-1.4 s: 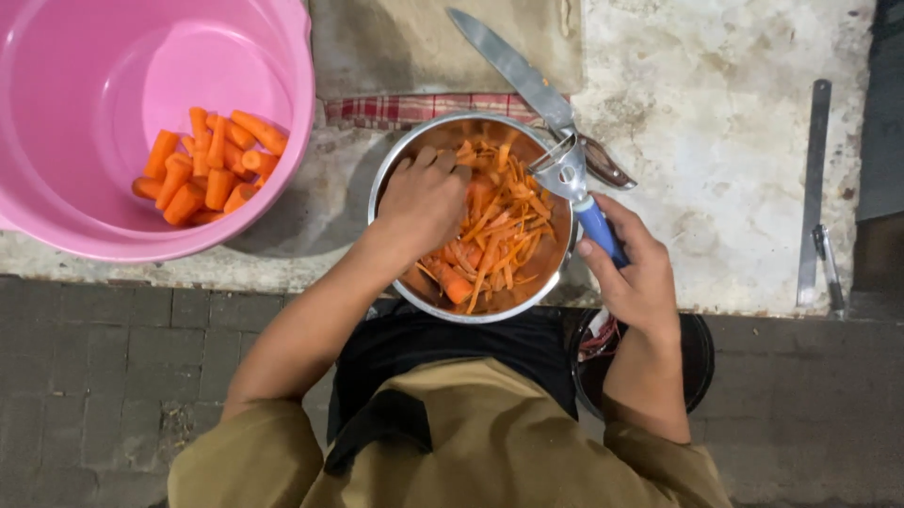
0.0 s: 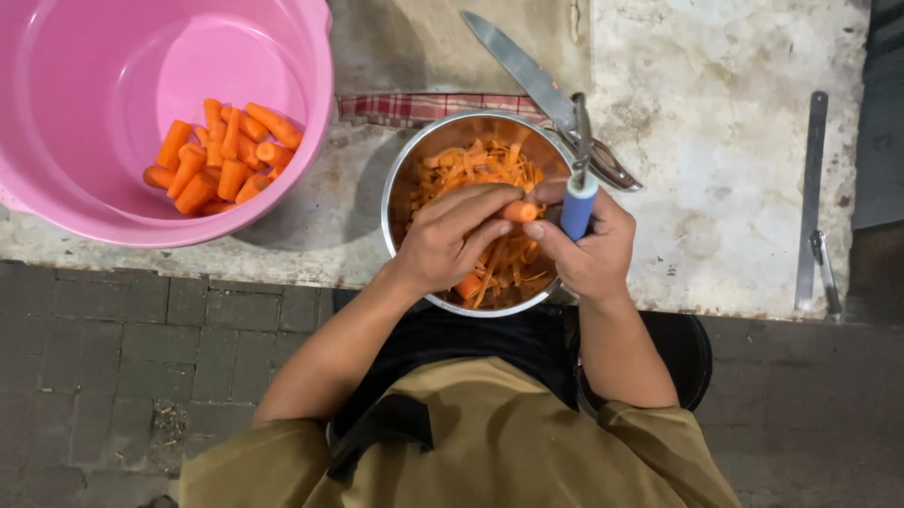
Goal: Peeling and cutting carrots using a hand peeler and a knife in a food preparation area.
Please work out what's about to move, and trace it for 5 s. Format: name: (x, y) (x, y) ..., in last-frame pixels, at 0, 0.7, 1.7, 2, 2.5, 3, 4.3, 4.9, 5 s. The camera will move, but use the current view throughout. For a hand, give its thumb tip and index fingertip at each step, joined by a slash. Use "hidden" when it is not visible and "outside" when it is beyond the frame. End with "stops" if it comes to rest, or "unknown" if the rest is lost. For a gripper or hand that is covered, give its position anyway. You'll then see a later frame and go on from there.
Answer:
blue-handled metal peeler: (579, 181) (594, 230) (521, 226) (508, 228) (498, 223) (485, 229) (531, 225) (500, 203) (500, 202)
long carrot: (511, 214) (487, 207) (467, 208) (471, 218) (475, 219) (460, 204) (443, 162) (466, 197) (469, 198)
left hand: (512, 226)/(522, 189) (491, 211)/(497, 180) (451, 181)/(461, 144) (453, 187)/(471, 162) (447, 188)/(468, 180) (433, 170)/(453, 172) (415, 131)/(440, 121) (453, 158)/(468, 164) (453, 160)/(468, 169)
right hand: (532, 226)/(547, 196) (581, 268)/(617, 215) (526, 267)/(533, 216) (515, 266)/(519, 219) (499, 260)/(507, 210) (493, 266)/(494, 219) (534, 268)/(532, 218) (510, 240)/(512, 192) (508, 242)/(511, 192)

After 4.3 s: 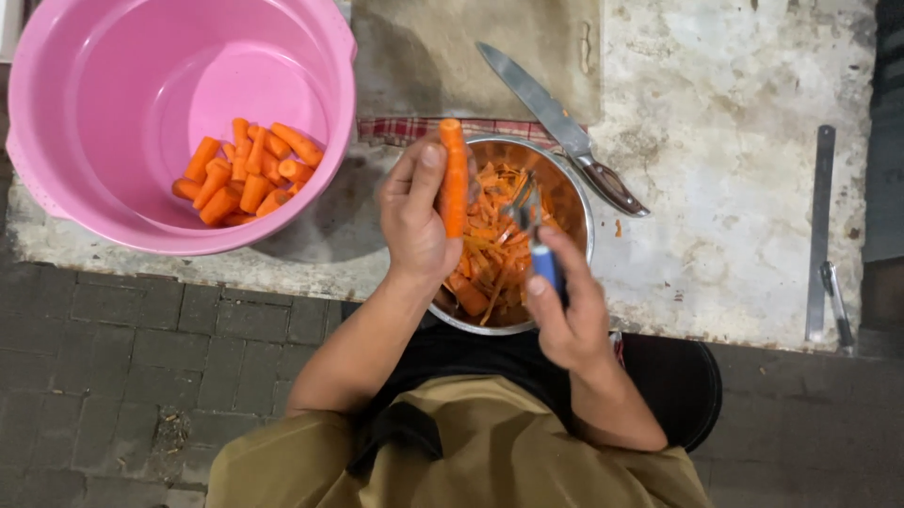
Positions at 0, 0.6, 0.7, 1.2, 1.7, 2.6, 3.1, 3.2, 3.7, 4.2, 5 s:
blue-handled metal peeler: (537, 240) (507, 218) (507, 217) (502, 241) (499, 242) (528, 244) (513, 215) (510, 216) (499, 234) (483, 246) (540, 228)
long carrot: (453, 178) (474, 212) (477, 212) (473, 203) (470, 192) (450, 174) (472, 206) (471, 208) (467, 195) (443, 163) (473, 185)
left hand: (427, 148)/(452, 139) (462, 174)/(477, 181) (463, 176)/(477, 185) (454, 165)/(465, 183) (445, 154)/(459, 167) (429, 144)/(441, 132) (467, 171)/(478, 168) (466, 172)/(476, 170) (461, 163)/(472, 161) (419, 139)/(431, 138) (462, 153)/(474, 146)
right hand: (539, 282)/(538, 234) (516, 254)/(519, 208) (514, 256)/(518, 208) (505, 275)/(510, 229) (504, 277)/(505, 231) (533, 284)/(532, 240) (521, 249)/(521, 202) (520, 250)/(520, 203) (503, 262)/(505, 216) (492, 279)/(490, 233) (549, 261)/(546, 216)

